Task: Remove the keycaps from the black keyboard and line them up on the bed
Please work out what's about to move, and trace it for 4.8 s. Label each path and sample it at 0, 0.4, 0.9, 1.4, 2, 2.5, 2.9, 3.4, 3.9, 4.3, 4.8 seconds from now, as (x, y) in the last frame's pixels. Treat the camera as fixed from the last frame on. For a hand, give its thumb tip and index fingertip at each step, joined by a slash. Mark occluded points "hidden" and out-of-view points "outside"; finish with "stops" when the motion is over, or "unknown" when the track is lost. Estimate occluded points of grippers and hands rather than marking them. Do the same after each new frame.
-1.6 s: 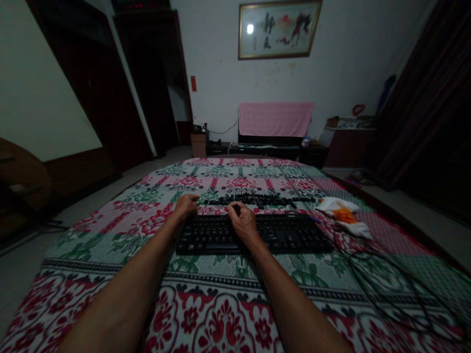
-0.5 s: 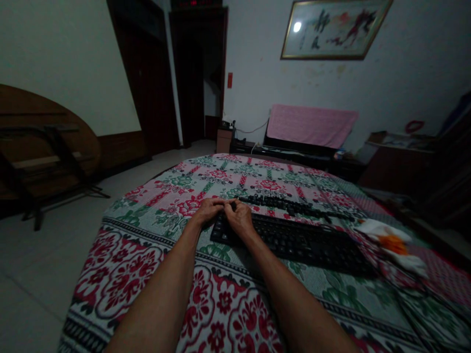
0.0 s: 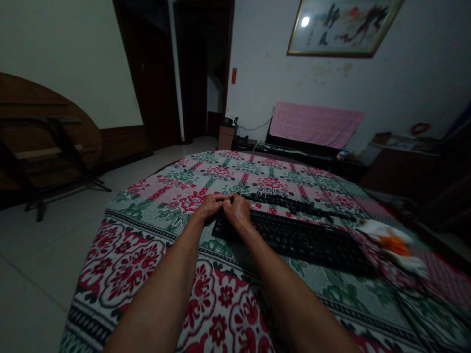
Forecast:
small black prying tool: (232, 199) (236, 200) (241, 201) (247, 202) (238, 204) (230, 202) (226, 199) (228, 200) (231, 203) (230, 204) (226, 203)
left hand: (229, 204)/(233, 200) (227, 205)/(233, 199) (225, 205)/(232, 200) (226, 205)/(232, 201) (228, 206)/(234, 200) (227, 207)/(229, 207) (225, 207)/(223, 207) (226, 207)/(226, 206) (228, 204)/(230, 206) (226, 206)/(227, 208) (227, 203)/(226, 207)
right hand: (228, 200)/(225, 200) (231, 200)/(227, 199) (237, 195)/(233, 205) (238, 202)/(238, 200) (228, 205)/(226, 202) (224, 205)/(224, 205) (221, 205)/(222, 203) (222, 205)/(222, 204) (225, 206)/(224, 205) (225, 209)/(225, 205) (224, 210)/(223, 208)

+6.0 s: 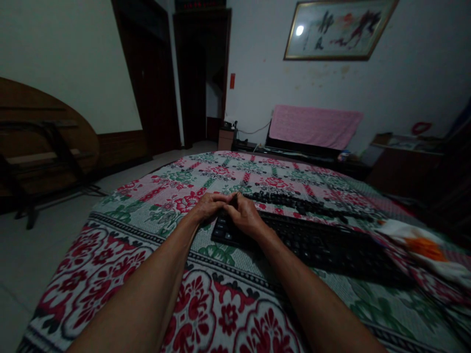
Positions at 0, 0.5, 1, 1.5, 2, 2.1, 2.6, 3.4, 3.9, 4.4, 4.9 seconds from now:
small black prying tool: (234, 201) (249, 195) (253, 191) (261, 192) (262, 196) (261, 197) (261, 196) (261, 196) (249, 198) (259, 209) (259, 209)
left hand: (227, 206)/(232, 204) (230, 197)/(231, 195) (238, 195)/(238, 194) (229, 196)/(226, 191) (216, 204)/(223, 204) (218, 203)/(225, 200) (233, 195)/(239, 188) (231, 195)/(237, 187) (228, 206)/(229, 203) (226, 224)/(225, 222) (227, 222)/(226, 220)
right hand: (227, 206)/(228, 202) (238, 194)/(243, 192) (242, 191)/(246, 188) (252, 190)/(254, 187) (256, 197)/(255, 195) (256, 197)/(255, 195) (257, 197)/(255, 194) (257, 197)/(254, 194) (240, 200)/(241, 195) (250, 211)/(250, 207) (249, 210)/(249, 207)

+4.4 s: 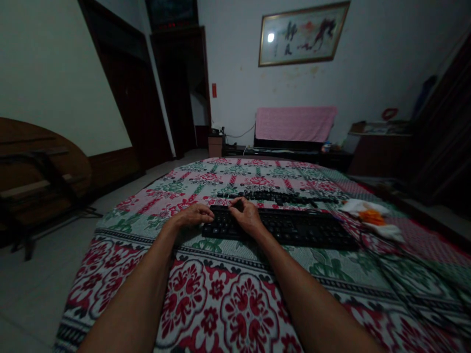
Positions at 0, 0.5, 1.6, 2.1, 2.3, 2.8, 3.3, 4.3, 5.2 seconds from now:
small black prying tool: (239, 205) (238, 205) (218, 208) (224, 206) (222, 206) (213, 211) (221, 206) (228, 202) (250, 196)
black keycap: hidden hidden hidden hidden hidden hidden (210, 209) (212, 206) (218, 197)
left hand: (213, 221)/(213, 220) (214, 220)/(213, 219) (211, 216)/(216, 213) (210, 217)/(216, 213) (210, 217)/(216, 214) (208, 218)/(211, 219) (208, 217)/(216, 214) (216, 213)/(221, 211) (219, 199)/(218, 198)
right hand: (231, 208)/(231, 205) (230, 207)/(230, 204) (212, 212)/(212, 210) (214, 207)/(217, 206) (214, 209)/(216, 207) (210, 217)/(209, 217) (214, 208)/(215, 207) (221, 200)/(223, 200) (244, 196)/(244, 195)

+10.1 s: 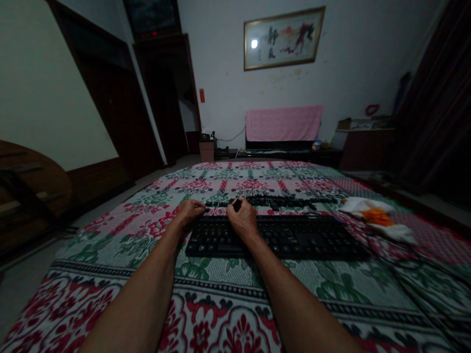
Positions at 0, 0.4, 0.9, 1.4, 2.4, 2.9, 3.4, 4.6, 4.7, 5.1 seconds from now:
small black prying tool: (237, 205) (237, 205) (237, 205) (237, 205) (225, 212) (219, 214) (211, 214) (217, 210) (219, 208) (226, 204)
left hand: (203, 210)/(205, 209) (203, 210)/(207, 207) (204, 209)/(207, 207) (203, 210)/(207, 207) (197, 217)/(201, 214) (196, 219)/(202, 216) (196, 219)/(202, 216) (195, 218)/(201, 215) (196, 216)/(202, 213) (212, 221)/(218, 214)
right hand: (231, 205)/(231, 205) (231, 205)/(231, 205) (231, 205)/(231, 205) (231, 205)/(231, 205) (214, 216)/(218, 212) (209, 221)/(212, 215) (206, 224)/(203, 219) (211, 216)/(210, 214) (212, 214)/(212, 212) (217, 207)/(219, 205)

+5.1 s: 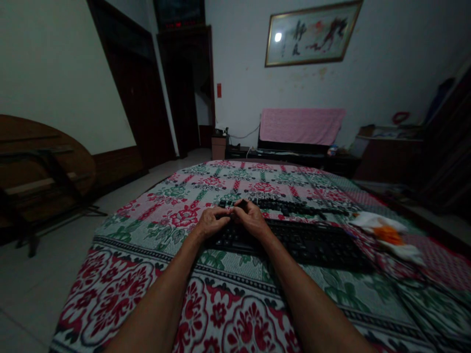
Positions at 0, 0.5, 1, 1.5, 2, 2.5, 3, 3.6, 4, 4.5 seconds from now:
small black prying tool: (243, 206) (256, 202) (264, 204) (247, 204) (254, 204) stops
left hand: (228, 219)/(234, 214) (224, 218)/(228, 217) (230, 220)/(235, 217) (231, 214)/(233, 206) (235, 223)/(237, 220) (227, 208)/(229, 207) (226, 209)/(229, 212) (225, 208)/(227, 208) stops
right hand: (235, 208)/(236, 206) (246, 203)/(248, 201) (258, 202)/(257, 201) (240, 207)/(239, 204) (249, 205)/(247, 203) (251, 205)/(249, 203) (251, 206)/(249, 203) (252, 206)/(249, 205) (251, 207)/(249, 205) (247, 207)/(245, 205)

